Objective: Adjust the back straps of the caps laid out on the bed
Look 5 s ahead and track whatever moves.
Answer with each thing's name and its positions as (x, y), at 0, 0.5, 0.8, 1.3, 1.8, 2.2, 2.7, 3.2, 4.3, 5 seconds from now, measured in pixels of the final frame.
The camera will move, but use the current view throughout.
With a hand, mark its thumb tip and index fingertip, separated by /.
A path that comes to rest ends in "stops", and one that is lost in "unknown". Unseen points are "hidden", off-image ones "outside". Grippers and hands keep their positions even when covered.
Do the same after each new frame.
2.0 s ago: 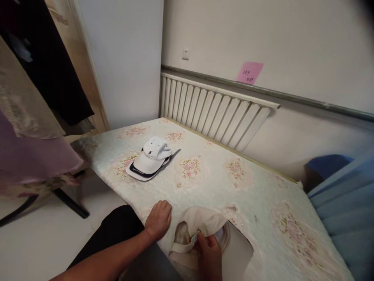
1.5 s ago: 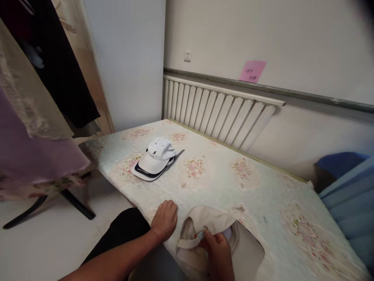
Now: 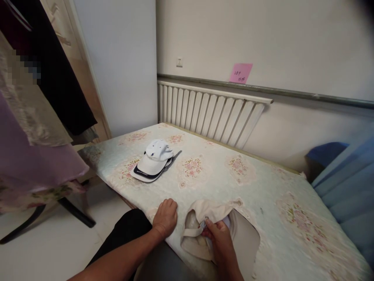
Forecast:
right hand: (207, 218)/(206, 220) (204, 219)/(203, 221) (203, 220)/(203, 222) (203, 220)/(202, 222) (198, 225)/(195, 225) (199, 223)/(196, 226) (196, 226)/(194, 229) (198, 223)/(196, 233) (205, 218)/(200, 215) (208, 215)/(200, 219)

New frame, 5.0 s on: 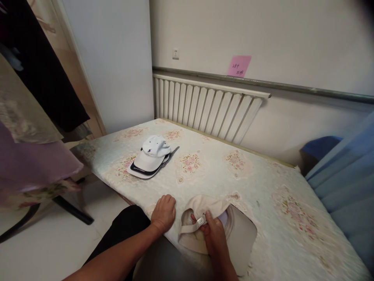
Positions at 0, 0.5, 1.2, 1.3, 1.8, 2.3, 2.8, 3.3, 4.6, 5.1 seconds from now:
left hand: (172, 207)/(174, 206) (171, 207)/(174, 207) (172, 207)/(174, 207) (171, 207)/(174, 206) (171, 207)/(174, 206) (171, 207)/(174, 206) (171, 207)/(174, 207) (171, 207)/(174, 206) (172, 207)/(174, 206) (178, 203)/(180, 202)
right hand: (206, 209)/(198, 214) (205, 210)/(199, 213) (207, 209)/(197, 213) (206, 209)/(197, 212) (206, 210)/(198, 214) (206, 210)/(196, 212) (206, 210)/(197, 213) (205, 210)/(197, 213) (199, 216)/(191, 226) unknown

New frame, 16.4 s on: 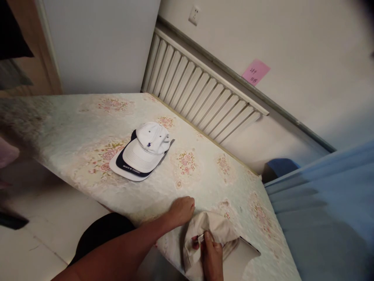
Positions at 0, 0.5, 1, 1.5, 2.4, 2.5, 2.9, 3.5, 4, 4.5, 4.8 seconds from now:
left hand: (193, 205)/(192, 208) (192, 206)/(192, 208) (192, 206)/(192, 208) (192, 206)/(192, 208) (192, 206)/(192, 209) (192, 206)/(192, 209) (192, 206)/(192, 209) (192, 206)/(192, 208) (192, 206)/(192, 208) (188, 211)/(188, 214) (182, 215)/(183, 219)

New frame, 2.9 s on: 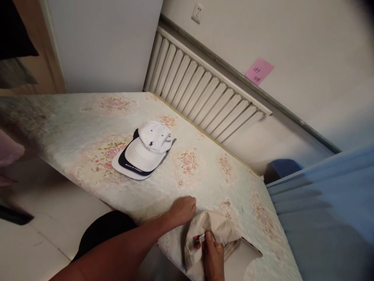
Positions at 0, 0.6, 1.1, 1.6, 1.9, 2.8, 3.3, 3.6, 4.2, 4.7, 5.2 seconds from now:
beige baseball cap: (219, 245) (219, 245) (219, 245) (220, 247) (222, 249) (225, 253) stops
left hand: (194, 206)/(193, 208) (193, 205)/(193, 208) (194, 205)/(193, 208) (189, 210)/(189, 213) (184, 214)/(184, 218) (179, 217)/(181, 217) stops
right hand: (206, 231)/(197, 242) (206, 231)/(197, 242) (207, 231)/(197, 241) (206, 231)/(200, 247) (208, 231)/(203, 250) (207, 235)/(203, 251) (205, 236)/(199, 247) (204, 237)/(199, 249) (203, 238)/(198, 250) (203, 237)/(197, 246) (203, 237)/(195, 240)

